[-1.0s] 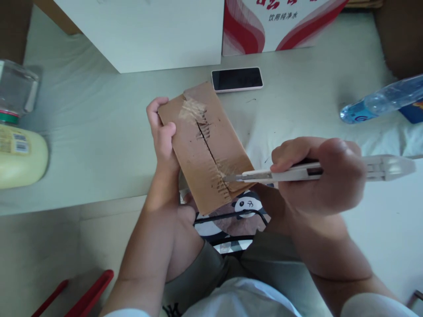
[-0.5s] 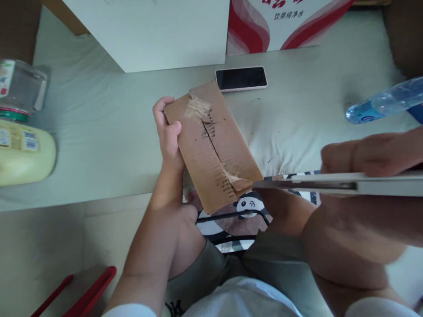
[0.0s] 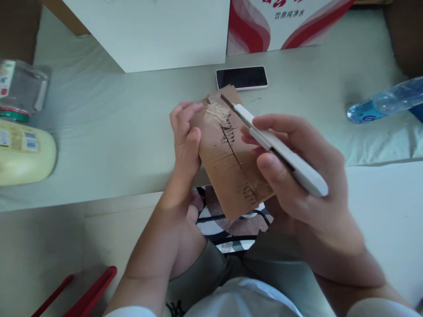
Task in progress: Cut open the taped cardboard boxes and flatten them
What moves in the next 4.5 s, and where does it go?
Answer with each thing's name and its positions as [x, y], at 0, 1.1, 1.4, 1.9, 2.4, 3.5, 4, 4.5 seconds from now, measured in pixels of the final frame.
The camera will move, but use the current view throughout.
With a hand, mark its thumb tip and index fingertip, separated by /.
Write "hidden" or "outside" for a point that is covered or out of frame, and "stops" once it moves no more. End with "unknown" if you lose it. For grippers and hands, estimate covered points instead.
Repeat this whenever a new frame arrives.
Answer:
white utility knife: [278, 148] [237, 152] [236, 150] [236, 153] [237, 156] [240, 154] stops
left hand: [197, 133]/[203, 113] [200, 128]/[209, 121] [200, 129]/[205, 122] [201, 129]/[205, 122] [200, 127]/[207, 121] [199, 125]/[208, 122] stops
right hand: [253, 158]/[249, 127] [229, 166]/[218, 140] [228, 164]/[218, 139] [235, 164]/[220, 145] [235, 167]/[222, 150] [238, 163]/[227, 148] [238, 160]/[227, 144] [237, 159]/[224, 143]

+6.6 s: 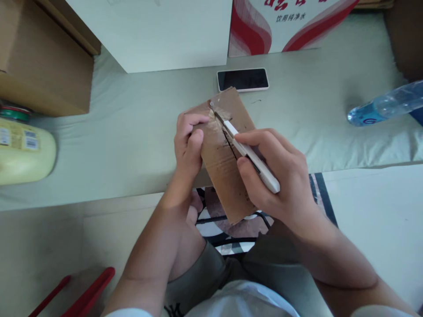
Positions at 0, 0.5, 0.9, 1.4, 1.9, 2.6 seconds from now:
white utility knife: [250, 154] [253, 158] [258, 162] [262, 164] [257, 161] [262, 165]
right hand: [244, 158]/[232, 147] [247, 163]/[236, 152] [252, 166]/[240, 158] [254, 166]/[243, 160] [251, 165]/[239, 158] [254, 170]/[244, 162]

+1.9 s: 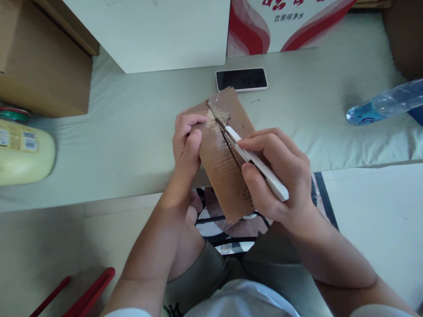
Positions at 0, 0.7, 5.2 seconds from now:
small taped cardboard box: [229, 156] [230, 156] [208, 108]
left hand: [198, 126]/[206, 123] [197, 129]/[205, 123] [138, 107]/[157, 115]
right hand: [249, 165]/[237, 158] [251, 170]/[242, 162] [243, 145]/[255, 142]

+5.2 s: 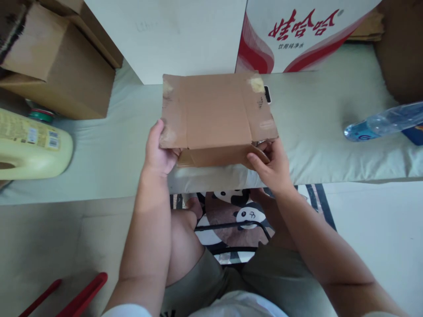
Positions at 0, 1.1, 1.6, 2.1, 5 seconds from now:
small taped cardboard box: [218, 119] [218, 139] [206, 129] [229, 167] hidden
right hand: [248, 154]/[259, 152] [281, 152]/[281, 167] [283, 145]/[271, 156] [276, 146]/[272, 156] outside

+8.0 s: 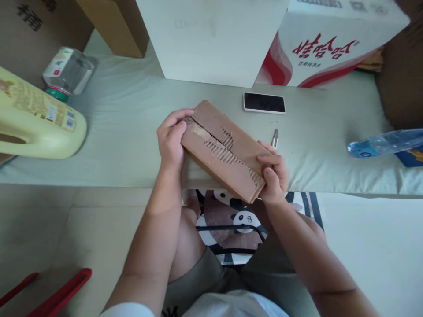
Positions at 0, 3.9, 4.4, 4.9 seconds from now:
white utility knife: [274, 141] [270, 148] [277, 145] [303, 145]
cardboard box with torn seam: [223, 151] [239, 144] stops
left hand: [184, 119]/[190, 116] [208, 125]/[199, 107] [209, 124]/[199, 107] [206, 129]/[200, 108]
right hand: [266, 167]/[256, 162] [262, 158]/[265, 147] [280, 159]/[270, 143] [299, 147]/[303, 146]

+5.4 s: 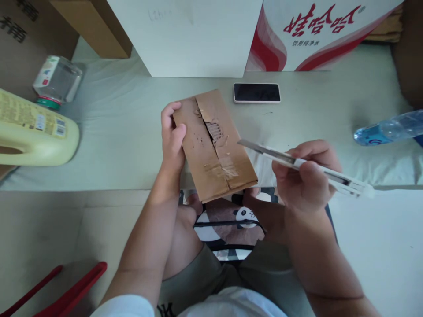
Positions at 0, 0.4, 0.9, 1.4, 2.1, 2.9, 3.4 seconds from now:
white utility knife: [307, 169] [283, 194] [278, 197] [270, 198] [281, 198] [283, 196] [288, 190]
right hand: [301, 161]/[290, 160] [254, 182]/[254, 183] [251, 183]/[252, 186] [242, 186]/[246, 188] [254, 190]/[256, 190] [254, 189]/[255, 187] [262, 186]/[261, 186]

